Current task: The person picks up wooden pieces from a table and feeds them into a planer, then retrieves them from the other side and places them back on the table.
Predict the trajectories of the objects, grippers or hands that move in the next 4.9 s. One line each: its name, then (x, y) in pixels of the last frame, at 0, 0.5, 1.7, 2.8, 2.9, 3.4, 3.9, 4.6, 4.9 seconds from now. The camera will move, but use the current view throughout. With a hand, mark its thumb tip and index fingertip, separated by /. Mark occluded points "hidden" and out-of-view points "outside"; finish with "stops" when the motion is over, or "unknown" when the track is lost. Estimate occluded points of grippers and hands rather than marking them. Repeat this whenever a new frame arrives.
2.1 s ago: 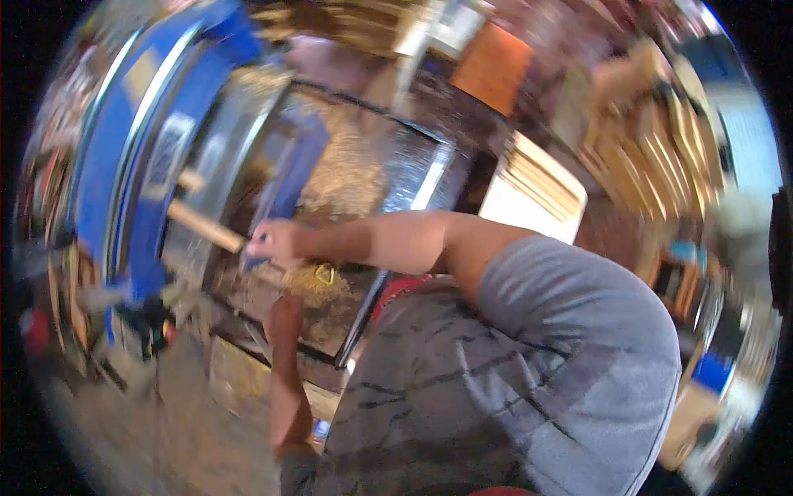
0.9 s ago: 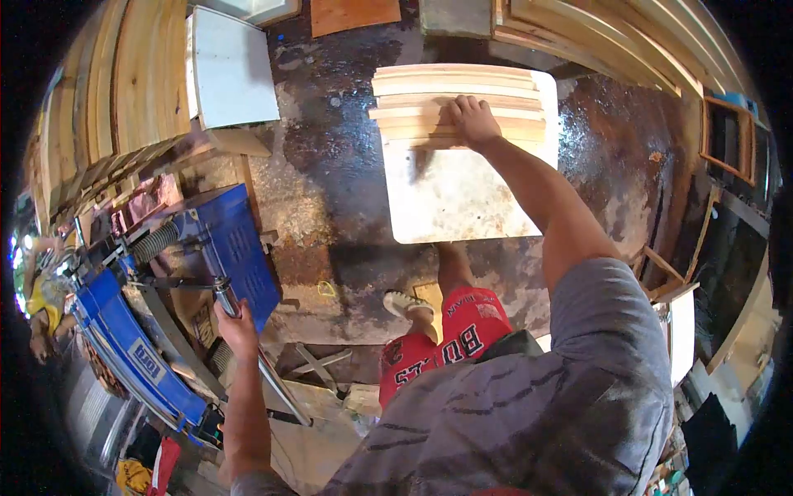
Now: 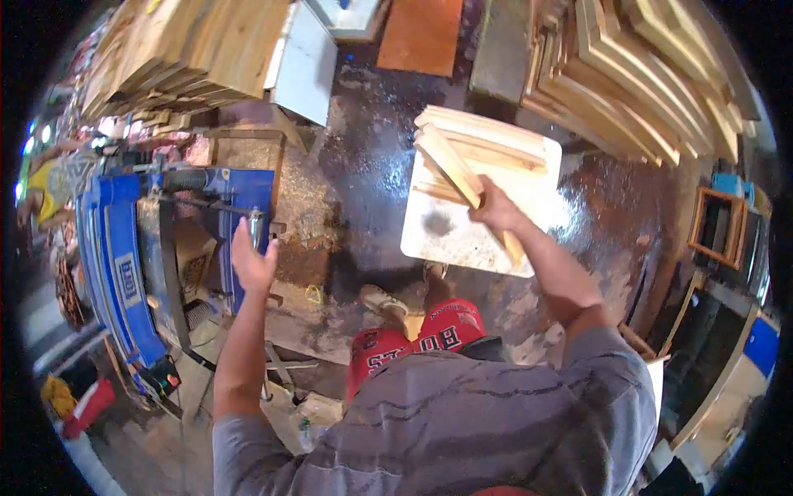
bundle of wooden strips: (468, 188) (242, 263) (192, 316) (195, 353) (192, 354) (187, 359) (190, 354) (185, 357) (181, 359)
light wooden strip: hidden hidden (147, 329) (143, 299) (143, 293) (142, 285) (118, 338) stops
left hand: (275, 242)/(247, 222) (200, 310)/(213, 275) (160, 343)/(158, 328) (165, 379)/(165, 362) (163, 382)/(162, 363) (161, 394)/(156, 367) (163, 392)/(156, 367) (164, 396)/(156, 374) (161, 398)/(155, 381)
right hand: (473, 211)/(472, 185) (219, 340)/(182, 301) (191, 299)/(193, 296) (174, 280)/(183, 287) (169, 275)/(178, 281) (160, 269)/(171, 275) (199, 367)/(196, 355) (195, 362)/(198, 359) (190, 362)/(194, 359)

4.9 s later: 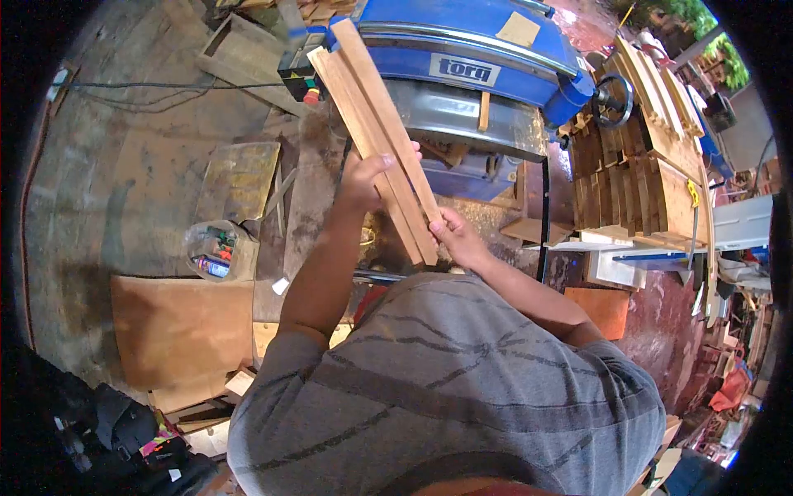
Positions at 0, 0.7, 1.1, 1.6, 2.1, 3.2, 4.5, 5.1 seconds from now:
bundle of wooden strips: (378, 146) (335, 207) (335, 203) (339, 195) (362, 166) (454, 134) (405, 168) (399, 160)
pinkish wooden strip: (387, 122) (447, 156) (446, 142) (442, 114) (438, 112) hidden (464, 86) hidden
pinkish wooden strip: hidden hidden hidden hidden hidden (519, 132) (508, 145) (494, 123)
left hand: (384, 157)/(397, 137) (342, 198)/(347, 201) (344, 211)/(349, 200) (353, 219)/(358, 207) (372, 181)/(375, 170) (478, 156)/(475, 143) (415, 172)/(417, 172) (414, 172)/(410, 166)
right hand: (431, 223)/(426, 219) (445, 213)/(436, 220) (441, 188)/(431, 197) (444, 144)/(434, 160) (439, 142)/(429, 158) (486, 214)/(464, 214) (491, 193)/(483, 202) (492, 143)/(482, 153)

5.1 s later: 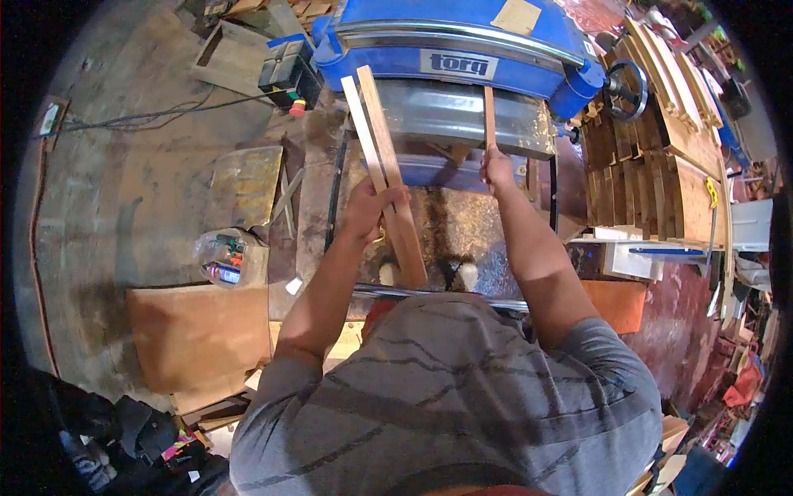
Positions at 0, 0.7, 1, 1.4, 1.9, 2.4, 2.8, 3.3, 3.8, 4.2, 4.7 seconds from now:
bundle of wooden strips: (384, 177) (370, 162) (371, 172) (368, 183) (370, 191) (376, 187) (380, 164) (374, 159) (385, 166) (417, 166) (416, 130)
pinkish wooden strip: (489, 126) (503, 164) (503, 164) (503, 164) (503, 164) (503, 164) (503, 164) hidden hidden hidden hidden
light wooden strip: hidden (381, 140) (372, 142) (351, 153) (462, 174) (469, 161) (476, 135) (475, 129) (477, 114) stops
left hand: (400, 190)/(398, 182) (393, 178)/(396, 159) (383, 174)/(390, 149) (368, 190)/(378, 158) (372, 181)/(385, 173) (374, 205)/(382, 191) (383, 195)/(376, 172) (360, 169)/(380, 162) (364, 159)/(398, 163) (360, 241)/(357, 231) (361, 240)/(356, 229)
right hand: (493, 143)/(483, 155) (428, 248)/(430, 239) (449, 245)/(446, 214) (454, 239)/(445, 214) (462, 244)/(455, 248) (470, 219)/(462, 230) (476, 169)/(468, 181) (482, 143)/(469, 158) (404, 241)/(395, 248) (417, 222)/(412, 232) (409, 154)/(405, 165)

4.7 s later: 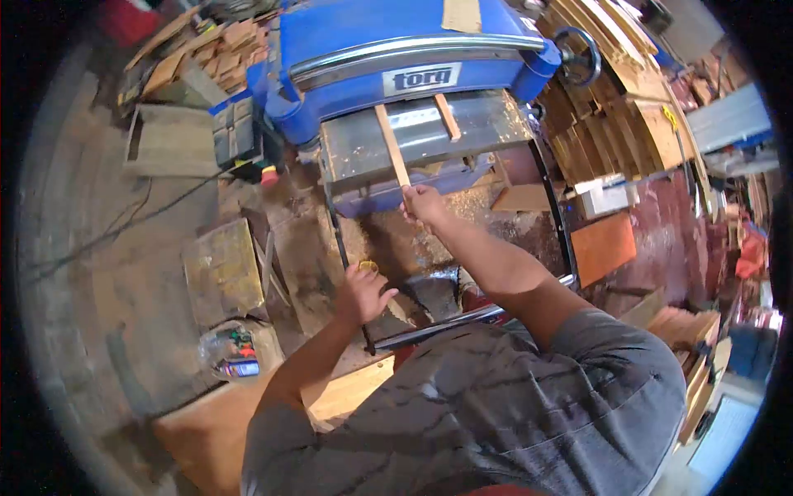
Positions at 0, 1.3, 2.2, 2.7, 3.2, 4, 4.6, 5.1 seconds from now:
bundle of wooden strips: (396, 159) (376, 117) (376, 117) (376, 117) (376, 117) hidden hidden hidden
bundle of wooden strips: hidden (562, 359) (572, 368) (517, 330) (442, 259) (418, 229) stops
light wooden strip: hidden hidden hidden hidden (471, 418) (575, 234) (568, 204) (534, 178)
left hand: (395, 293)/(385, 284) (456, 318)/(456, 307) (524, 365)/(534, 334) (513, 311)/(519, 295) (430, 236)/(447, 227) (390, 204)/(404, 194) (386, 211)/(412, 200) (391, 215)/(408, 202)
right hand: (405, 187)/(404, 200) (552, 367)/(568, 358) (567, 379)/(578, 369) (525, 349)/(536, 304) (494, 276)/(478, 279) (503, 210)/(489, 219) (493, 228)/(490, 230) (478, 203)/(477, 215)

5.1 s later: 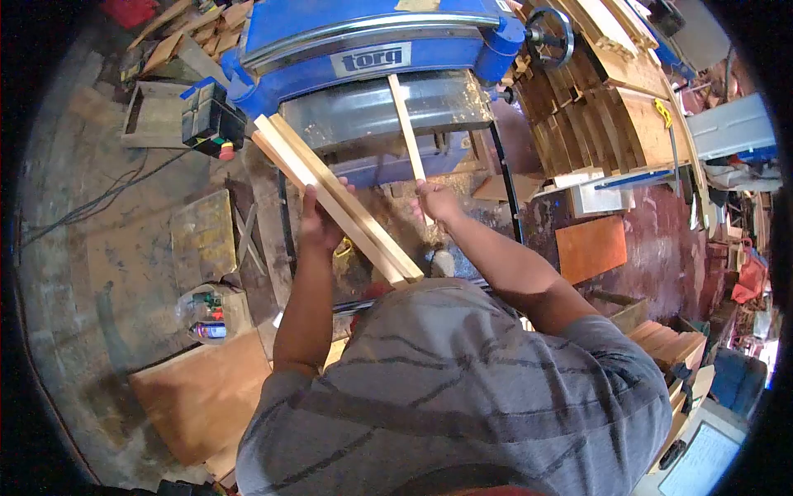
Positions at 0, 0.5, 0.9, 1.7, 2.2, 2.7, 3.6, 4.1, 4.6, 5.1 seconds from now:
bundle of wooden strips: (337, 201) (328, 191) (331, 203) (330, 188) (317, 202) (302, 213) (354, 196) (360, 199) stops
light wooden strip: (410, 146) (387, 113) (371, 109) (371, 109) (371, 109) (371, 109) (371, 109) hidden hidden hidden
yellowish wooden strip: hidden hidden hidden (342, 179) (365, 165) (359, 123) (362, 99) stops
yellowish wooden strip: hidden hidden hidden hidden hidden hidden (347, 239) (442, 197) (427, 118) (424, 118)
left hand: (306, 187)/(330, 176) (326, 193)/(341, 179) (321, 198)/(337, 180) (325, 181)/(337, 161) (317, 194)/(321, 183) (302, 207)/(307, 195) (371, 185)/(362, 167) (373, 186)/(364, 172) (381, 215)/(384, 205) (383, 219)/(387, 210)
right hand: (418, 182)/(417, 195) (410, 130)/(408, 147) (414, 144)/(418, 155) (398, 226)/(388, 230) (389, 201)/(381, 212) (367, 138)/(363, 156) (415, 232)/(402, 238) (442, 210)/(431, 217) (427, 148)/(421, 166) (422, 128)/(416, 148)

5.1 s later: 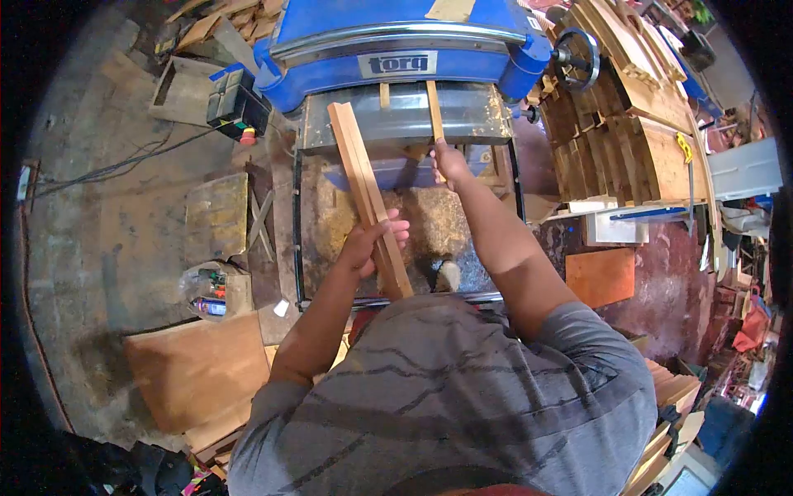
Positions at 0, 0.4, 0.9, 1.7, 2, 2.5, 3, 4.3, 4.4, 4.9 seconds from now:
bundle of wooden strips: (369, 198) (356, 199) (346, 188) (345, 182) (349, 168) (344, 194) (334, 184) (356, 178) (357, 177) (404, 170)
yellowish wooden strip: (436, 126) (393, 143) (393, 143) (393, 143) (393, 143) (393, 143) (393, 143) hidden hidden hidden
light wooden strip: hidden hidden (352, 191) (349, 190) (355, 172) (379, 179) (369, 129) (375, 113) stops
left hand: (387, 221)/(394, 213) (377, 221)/(382, 207) (377, 208)/(381, 194) (378, 205)/(384, 183) (385, 206)/(388, 183) (359, 199)/(364, 197) (334, 202)/(341, 189) (359, 172)/(373, 195) (360, 170)/(377, 193) (354, 169)/(381, 171)
right hand: (440, 137)/(432, 156) (424, 219)/(412, 240) (394, 251)/(390, 254) (392, 253)/(394, 250) (399, 242)/(391, 246) (402, 222)/(396, 233) (385, 150)/(380, 167) (395, 252)/(391, 262) (394, 252)/(393, 261) (418, 237)/(412, 245)

